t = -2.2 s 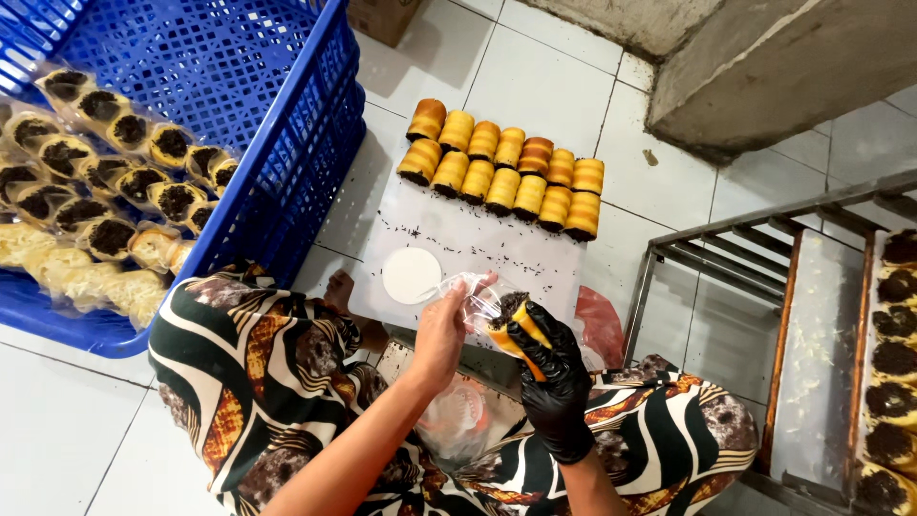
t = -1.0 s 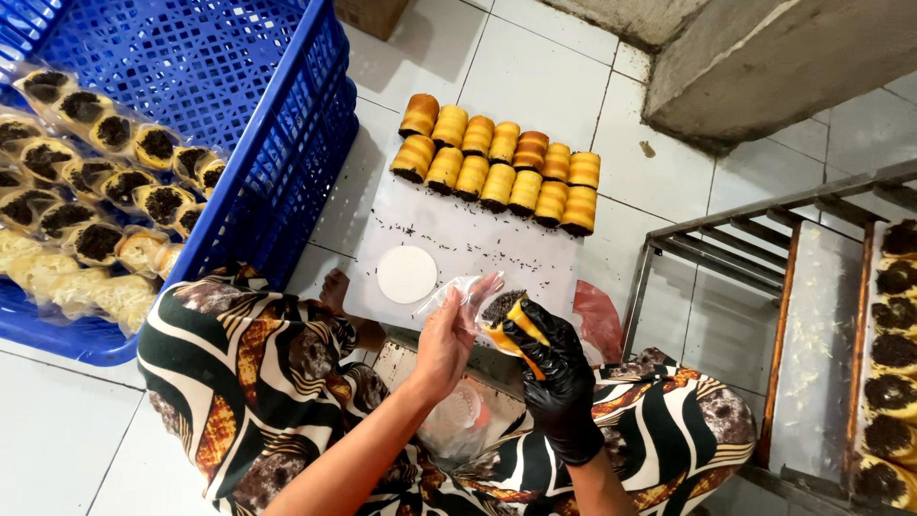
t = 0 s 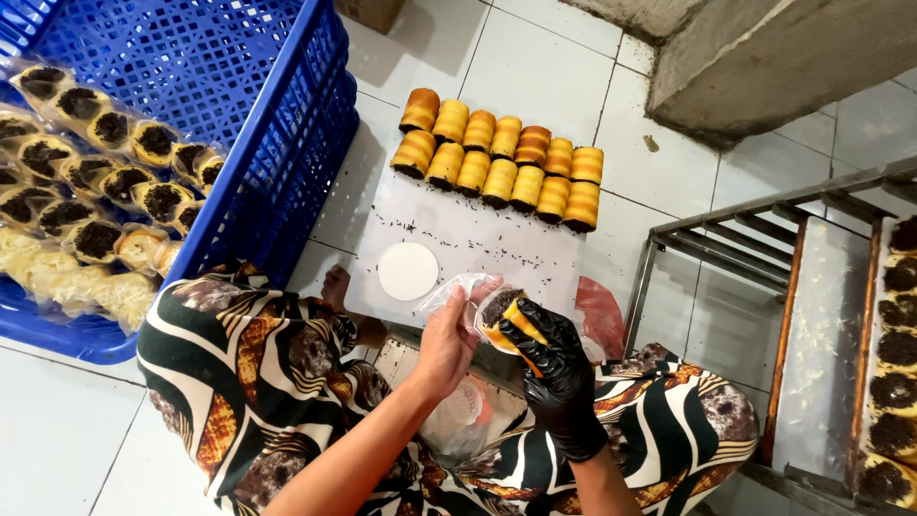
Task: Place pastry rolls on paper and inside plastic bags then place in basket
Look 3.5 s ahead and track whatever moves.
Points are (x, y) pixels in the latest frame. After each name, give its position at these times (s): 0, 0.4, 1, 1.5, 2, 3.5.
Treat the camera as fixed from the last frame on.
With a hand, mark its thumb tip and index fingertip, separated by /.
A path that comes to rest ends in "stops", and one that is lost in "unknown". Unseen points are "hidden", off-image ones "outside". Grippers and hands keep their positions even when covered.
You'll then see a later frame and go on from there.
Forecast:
chocolate-filled pastry roll: (509, 321) (506, 320) (511, 316) (510, 321) (515, 323) (497, 307)
clear plastic bag: (463, 295) (469, 290) (464, 300) (462, 300) (465, 296) (484, 290)
left hand: (460, 286)/(497, 284) (451, 283)/(488, 277) (460, 295)/(487, 303) (454, 292)/(494, 283) (485, 305)/(498, 305) (508, 308)/(517, 297)
right hand: (531, 343)/(505, 324) (523, 343)/(502, 324) (538, 354)/(514, 317) (525, 346)/(500, 324) (532, 347)/(507, 324) (512, 341)/(517, 315)

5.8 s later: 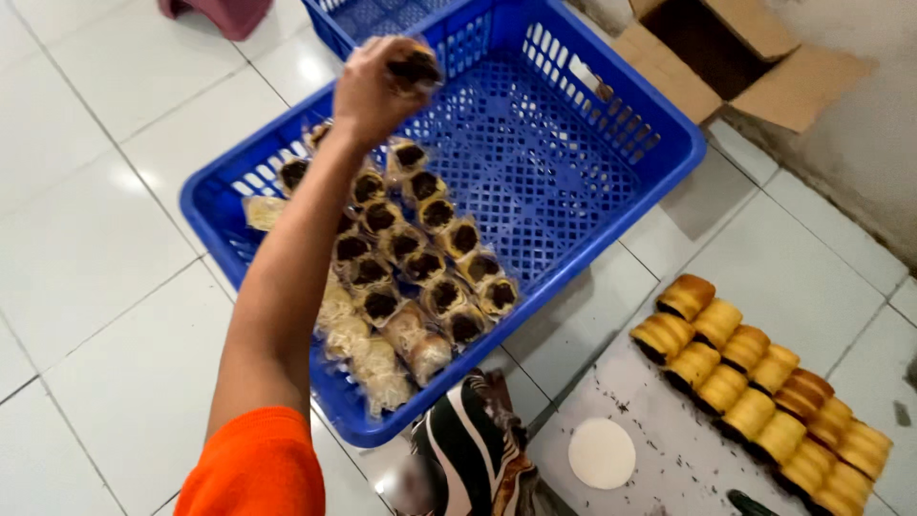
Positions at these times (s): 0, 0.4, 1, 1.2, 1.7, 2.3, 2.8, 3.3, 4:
chocolate-filled pastry roll: (413, 69) (412, 144) (419, 155) (419, 155) hidden hidden hidden hidden hidden
clear plastic bag: (410, 72) (412, 146) (421, 157) (421, 157) hidden hidden hidden hidden hidden
chocolate-filled pastry roll: (841, 492) (841, 492) (841, 492) (841, 492) (841, 492) (841, 492) (841, 492) (838, 492) outside
clear plastic bag: hidden hidden hidden hidden hidden hidden hidden outside (710, 514)
round white paper liner: hidden hidden hidden hidden hidden (677, 499) outside outside outside
left hand: (421, 97)/(422, 55) (413, 130)/(398, 134) (413, 120)/(397, 98) (562, 301)/(573, 283) outside outside outside outside outside/(698, 509)

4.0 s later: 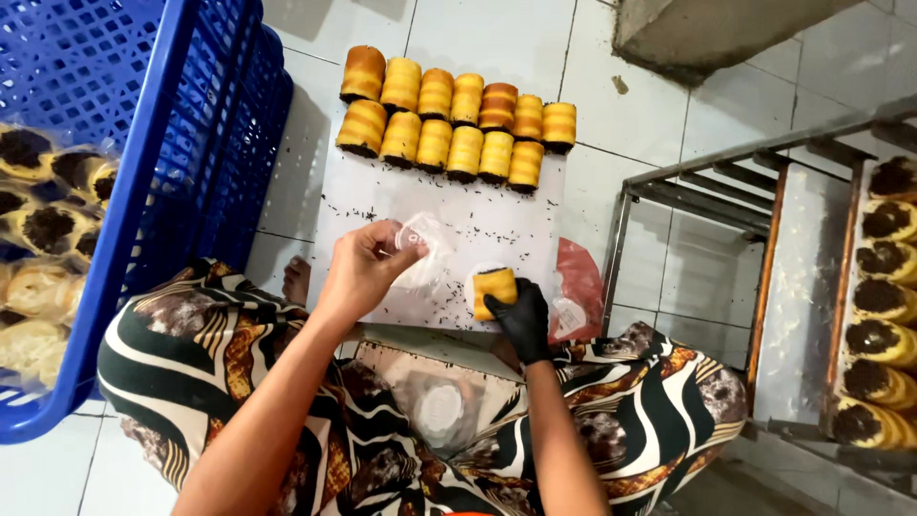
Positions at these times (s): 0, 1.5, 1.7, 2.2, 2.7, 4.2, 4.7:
chocolate-filled pastry roll: (494, 292) (500, 276) (508, 274) (492, 280) (498, 278) (490, 281) (493, 272)
clear plastic bag: (424, 249) (437, 277) (434, 276) (443, 273) (448, 276) (457, 284) (454, 280)
left hand: (423, 255)/(413, 253) (448, 276)/(434, 287) (448, 273)/(414, 283) (450, 278)/(449, 268) (457, 281)/(455, 273) (460, 275)/(463, 280) (453, 278)/(462, 273)
right hand: (484, 295)/(506, 282) (481, 281)/(516, 274) (492, 276)/(516, 269) (484, 285)/(511, 268) (477, 279)/(522, 262) (466, 299)/(498, 254) (478, 286)/(491, 257)

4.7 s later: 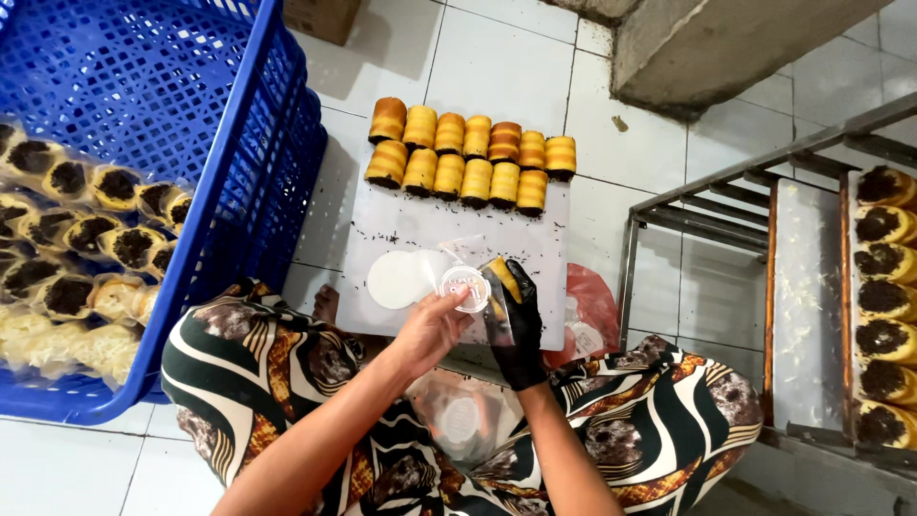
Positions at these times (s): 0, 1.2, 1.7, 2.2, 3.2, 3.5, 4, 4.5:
chocolate-filled pastry roll: (502, 281) (495, 288) (457, 318) (531, 287) (497, 310) (489, 307) (487, 310) (476, 308)
clear plastic bag: (467, 291) (441, 289) (426, 277) (444, 277) (455, 288) (456, 288) (457, 285) (441, 280)
left hand: (466, 289)/(475, 285) (435, 267)/(439, 269) (438, 264)/(444, 275) (433, 270)/(440, 277) (442, 275)/(450, 283) (443, 276)/(446, 288) (443, 277)/(447, 281) (465, 297)/(471, 283)
right hand: (489, 296)/(500, 269) (492, 313)/(483, 291) (457, 340)/(453, 326) (524, 311)/(544, 282) (500, 331)/(489, 312) (493, 328)/(480, 310) (496, 333)/(479, 314) (481, 330)/(462, 309)

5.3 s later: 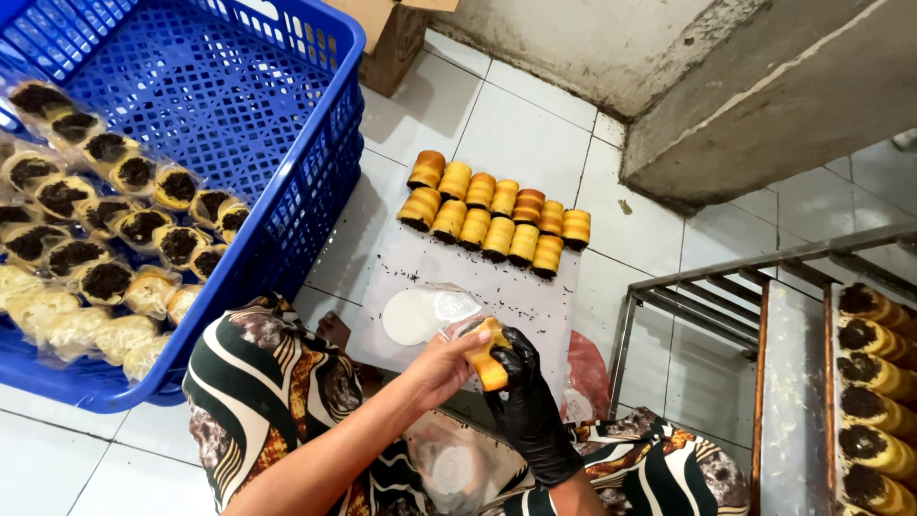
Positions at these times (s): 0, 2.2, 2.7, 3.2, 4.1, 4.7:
chocolate-filled pastry roll: (487, 354) (5, 66) (1, 86) outside outside hidden
clear plastic bag: (464, 324) (13, 67) (2, 88) outside outside hidden
round white paper liner: hidden hidden hidden hidden (483, 324) (512, 344)
left hand: (488, 334)/(490, 317) (10, 84)/outside (58, 91)/(53, 92) (243, 156)/(223, 117) (448, 464)/(469, 429) (445, 451)/(464, 433)

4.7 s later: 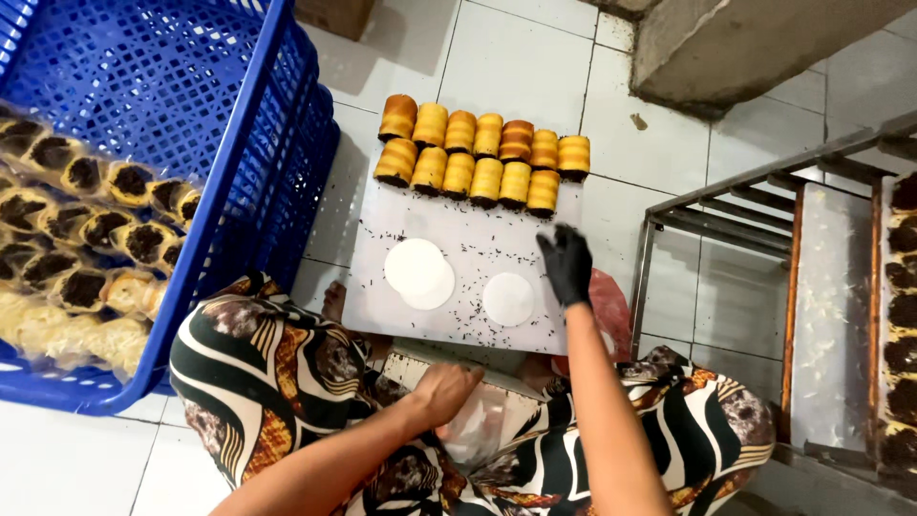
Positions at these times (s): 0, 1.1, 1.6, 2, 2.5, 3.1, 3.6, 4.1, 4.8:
chocolate-filled pastry roll: (542, 192) (508, 297) (508, 299) (506, 285) (500, 289) (512, 292) (498, 295) (491, 320) (479, 360)
clear plastic bag: hidden hidden hidden hidden (453, 413) (491, 359) (464, 320) (471, 325) (438, 290)
round white paper liner: (507, 298) (507, 298) (507, 298) (507, 298) (507, 298) hidden hidden hidden (463, 349)
left hand: (456, 404)/(474, 385) (463, 402)/(464, 405) (467, 399)/(466, 390) (471, 396)/(471, 389) (473, 396)/(464, 388) (485, 362)/(464, 361) (458, 308)/(460, 301) (463, 313)/(473, 312) (431, 272)/(433, 274)
right hand: (538, 230)/(549, 227) (492, 298)/(532, 280) (495, 308)/(527, 284) (500, 295)/(521, 278) (484, 294)/(528, 261) (492, 303)/(514, 267) (502, 292)/(522, 263) unknown

